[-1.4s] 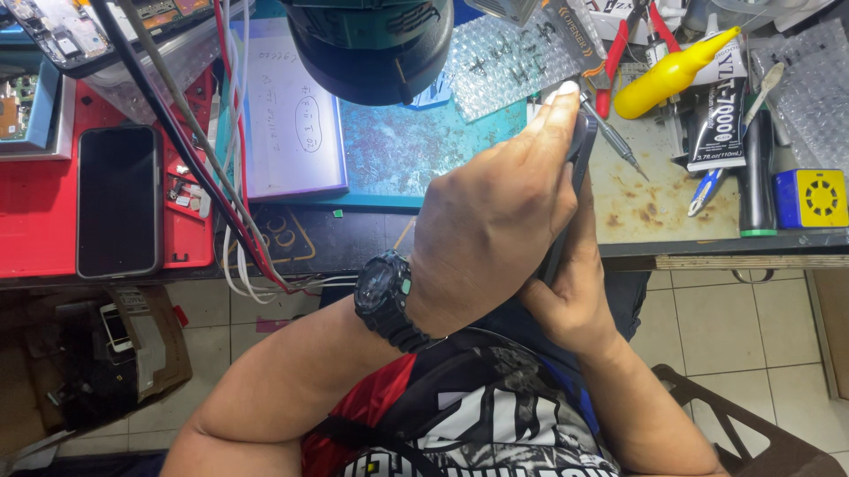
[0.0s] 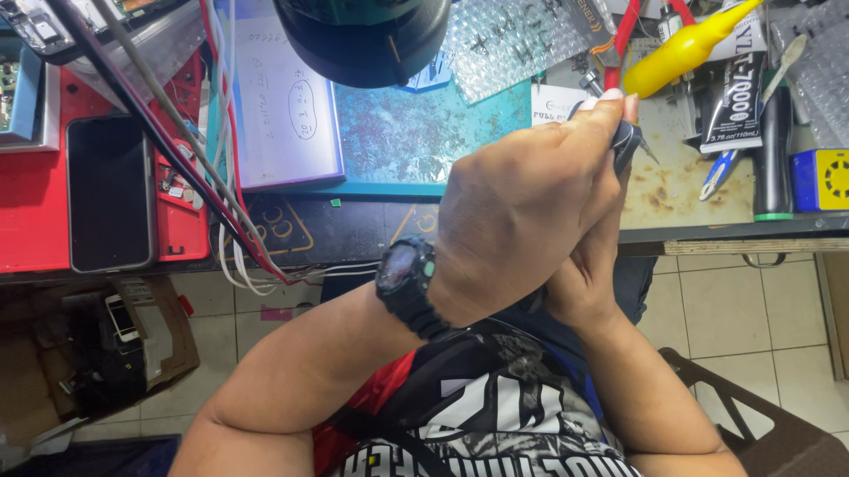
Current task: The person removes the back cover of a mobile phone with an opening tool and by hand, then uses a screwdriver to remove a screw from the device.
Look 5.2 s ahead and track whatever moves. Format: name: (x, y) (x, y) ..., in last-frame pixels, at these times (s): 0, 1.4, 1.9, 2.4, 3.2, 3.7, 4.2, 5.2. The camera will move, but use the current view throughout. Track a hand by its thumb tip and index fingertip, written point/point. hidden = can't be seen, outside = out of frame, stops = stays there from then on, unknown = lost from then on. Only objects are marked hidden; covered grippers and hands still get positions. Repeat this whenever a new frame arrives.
dark smartphone body: (614, 166) (590, 230) (593, 224) (602, 172) (602, 172) (606, 154) (614, 157) (610, 162)
dark grey phone back cover: hidden hidden (576, 212) (593, 114) (584, 132) (579, 117) (595, 113) (587, 109)
left hand: (614, 162)/(618, 100) (591, 192)/(595, 154) (578, 222)/(586, 150) (591, 136)/(587, 69) (584, 138)/(589, 74) (599, 117)/(599, 60) (605, 110)/(612, 43) (602, 111)/(607, 47)
right hand: (535, 228)/(611, 140) (542, 271)/(620, 170) (534, 266)/(618, 176) (543, 221)/(619, 102) (554, 232)/(602, 130) (535, 215)/(636, 103) (558, 214)/(641, 107) (559, 215)/(623, 114)

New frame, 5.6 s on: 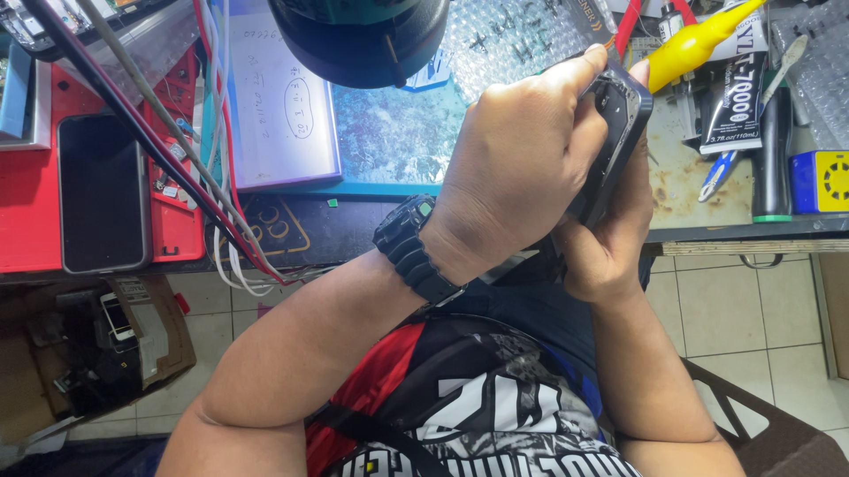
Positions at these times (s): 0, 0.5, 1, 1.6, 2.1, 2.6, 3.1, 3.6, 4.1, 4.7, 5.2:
dark smartphone body: (606, 162) (602, 166) (603, 162) (638, 157) (631, 160) (627, 164) (625, 165) (631, 169) (633, 169) (630, 167) (633, 154)
dark grey phone back cover: (584, 106) (579, 106) (569, 122) (612, 104) (611, 102) (600, 103) (595, 103) (595, 105) (592, 104) (591, 95) (600, 108)
left hand: (597, 109)/(605, 45) (589, 107)/(603, 48) (594, 110)/(604, 43) (640, 88)/(650, 29) (629, 96)/(651, 25) (618, 98)/(635, 36) (618, 99)/(636, 34) (618, 99)/(640, 40) (617, 96)/(639, 48) (619, 83)/(652, 37) (626, 99)/(655, 30)
right hand: (556, 206)/(618, 111) (556, 218)/(615, 112) (552, 210)/(624, 103) (584, 217)/(668, 101) (588, 227)/(659, 101) (584, 221)/(652, 99) (586, 226)/(647, 101) (600, 224)/(645, 114) (608, 227)/(644, 120) (602, 226)/(659, 110) (586, 192)/(658, 117)

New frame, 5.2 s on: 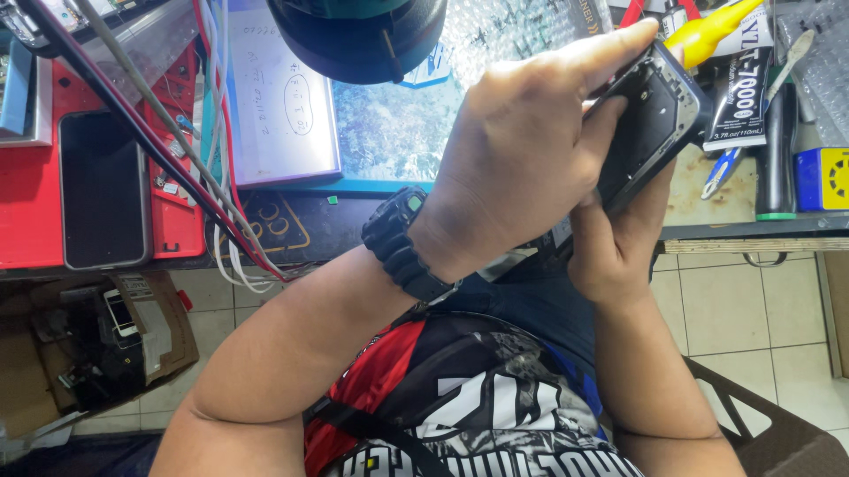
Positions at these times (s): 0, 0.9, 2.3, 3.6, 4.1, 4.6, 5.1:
dark smartphone body: (630, 152) (651, 137) (645, 143) (656, 147) (656, 150) (650, 134) (649, 147)
dark grey phone back cover: (594, 106) (605, 98) (592, 98) (579, 112) (570, 112) (592, 95) (564, 119)
left hand: (621, 98)/(649, 27) (626, 87)/(655, 44) (626, 81)/(669, 33) (622, 87)/(671, 43) (604, 95)/(631, 64) (616, 80)/(653, 35) (602, 85)/(627, 63)
right hand: (583, 191)/(655, 115) (627, 144)/(663, 99) (642, 146)/(680, 89) (655, 164)/(684, 87) (659, 165)/(676, 85) (636, 131)/(666, 85) (634, 138)/(666, 80)

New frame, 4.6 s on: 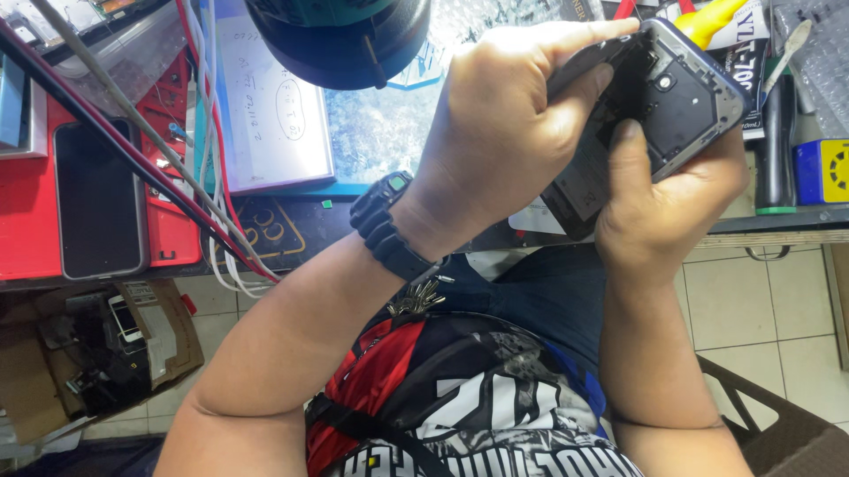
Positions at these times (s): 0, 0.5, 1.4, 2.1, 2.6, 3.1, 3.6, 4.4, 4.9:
dark smartphone body: (637, 130) (635, 144) (643, 142) (647, 163) (641, 187) (638, 194) (633, 151) (643, 141) (657, 149)
dark grey phone back cover: (573, 93) (548, 117) (553, 111) (536, 155) (531, 177) (527, 183) (555, 148) (573, 116) (560, 140)
left hand: (597, 77)/(632, 30) (584, 82)/(609, 59) (586, 95)/(612, 57) (572, 122)/(583, 112) (561, 149)/(575, 141) (558, 155)/(574, 148) (598, 122)/(607, 61) (615, 73)/(618, 62) (610, 88)/(619, 65)
right hand: (623, 126)/(652, 80) (619, 134)/(651, 74) (629, 133)/(672, 79) (636, 154)/(664, 103) (639, 177)/(658, 122) (640, 177)/(649, 130) (608, 147)/(648, 105) (629, 131)/(669, 91) (645, 135)/(685, 87)

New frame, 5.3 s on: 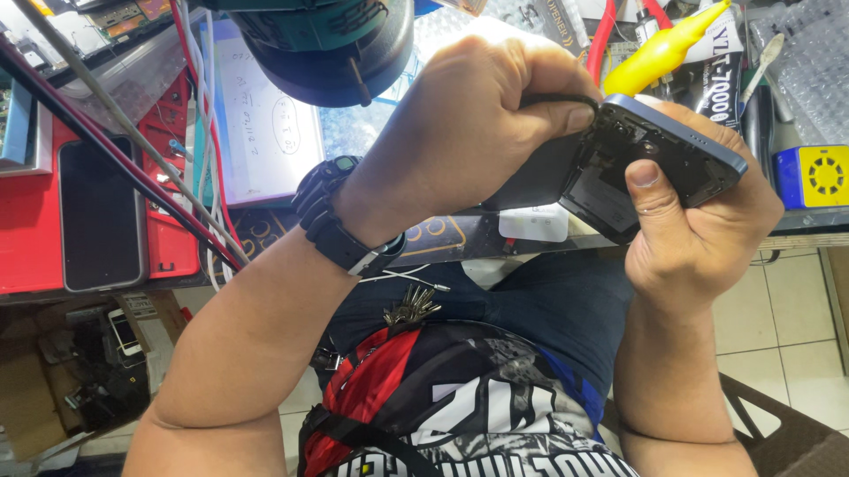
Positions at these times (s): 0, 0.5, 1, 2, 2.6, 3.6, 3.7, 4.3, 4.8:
dark smartphone body: (647, 167) (654, 179) (662, 172) (611, 185) (687, 132) (589, 166) (571, 152) (491, 109) (532, 88)
dark grey phone back cover: (541, 159) (535, 173) (538, 184) (504, 194) (413, 192) (408, 209) (408, 209) (412, 205) (411, 197)
left hand: (585, 120)/(594, 91) (575, 143)/(588, 117) (573, 130)/(581, 100) (520, 176)/(531, 162) (424, 172)/(435, 164) (420, 184)/(414, 151) (419, 184)/(415, 152) (411, 180)/(411, 148) (407, 181)/(402, 130)
right hand: (636, 158)/(660, 115) (635, 173)/(661, 132) (659, 164)/(672, 127) (614, 158)/(614, 137) (722, 108)/(714, 57) (621, 124)/(598, 90) (606, 110)/(591, 75) (505, 67)/(533, 13) (566, 69)/(593, 23)

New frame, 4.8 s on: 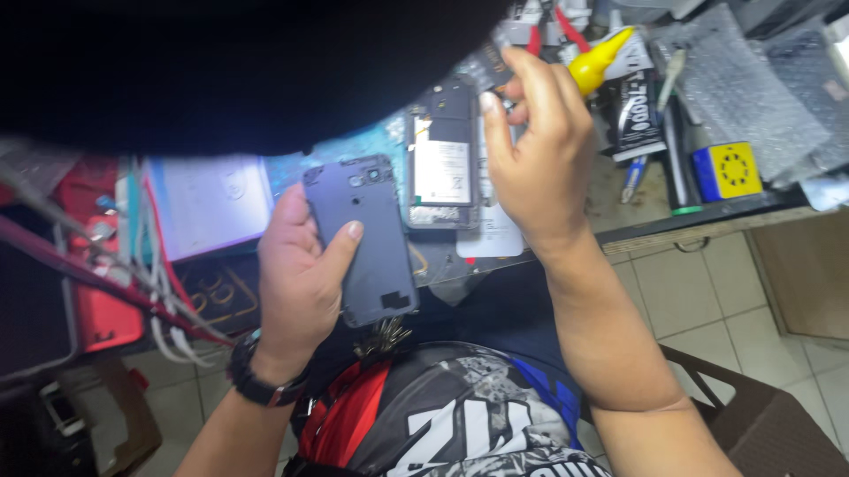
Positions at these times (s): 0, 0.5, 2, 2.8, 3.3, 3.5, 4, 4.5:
dark grey phone back cover: (362, 238) (407, 227) (488, 219) (498, 249) (514, 263) (517, 267) (517, 268) (516, 260)
black and green screwdriver: (678, 152) (675, 131) (656, 257) (616, 257) (601, 294) (603, 296) (600, 304) (572, 330)
left hand: (356, 224)/(345, 173) (428, 251)/(423, 211) (487, 223)/(505, 181) (503, 251)/(507, 159) (509, 280)/(540, 204) (514, 273)/(550, 223) (514, 270)/(537, 212) (514, 264)/(529, 200)
right hand: (495, 102)/(513, 61) (664, 160)/(693, 121) (668, 271)/(648, 236) (597, 282)/(616, 250) (582, 306)/(603, 279) (584, 307)/(606, 282) (582, 315)/(600, 288) (556, 343)/(569, 313)

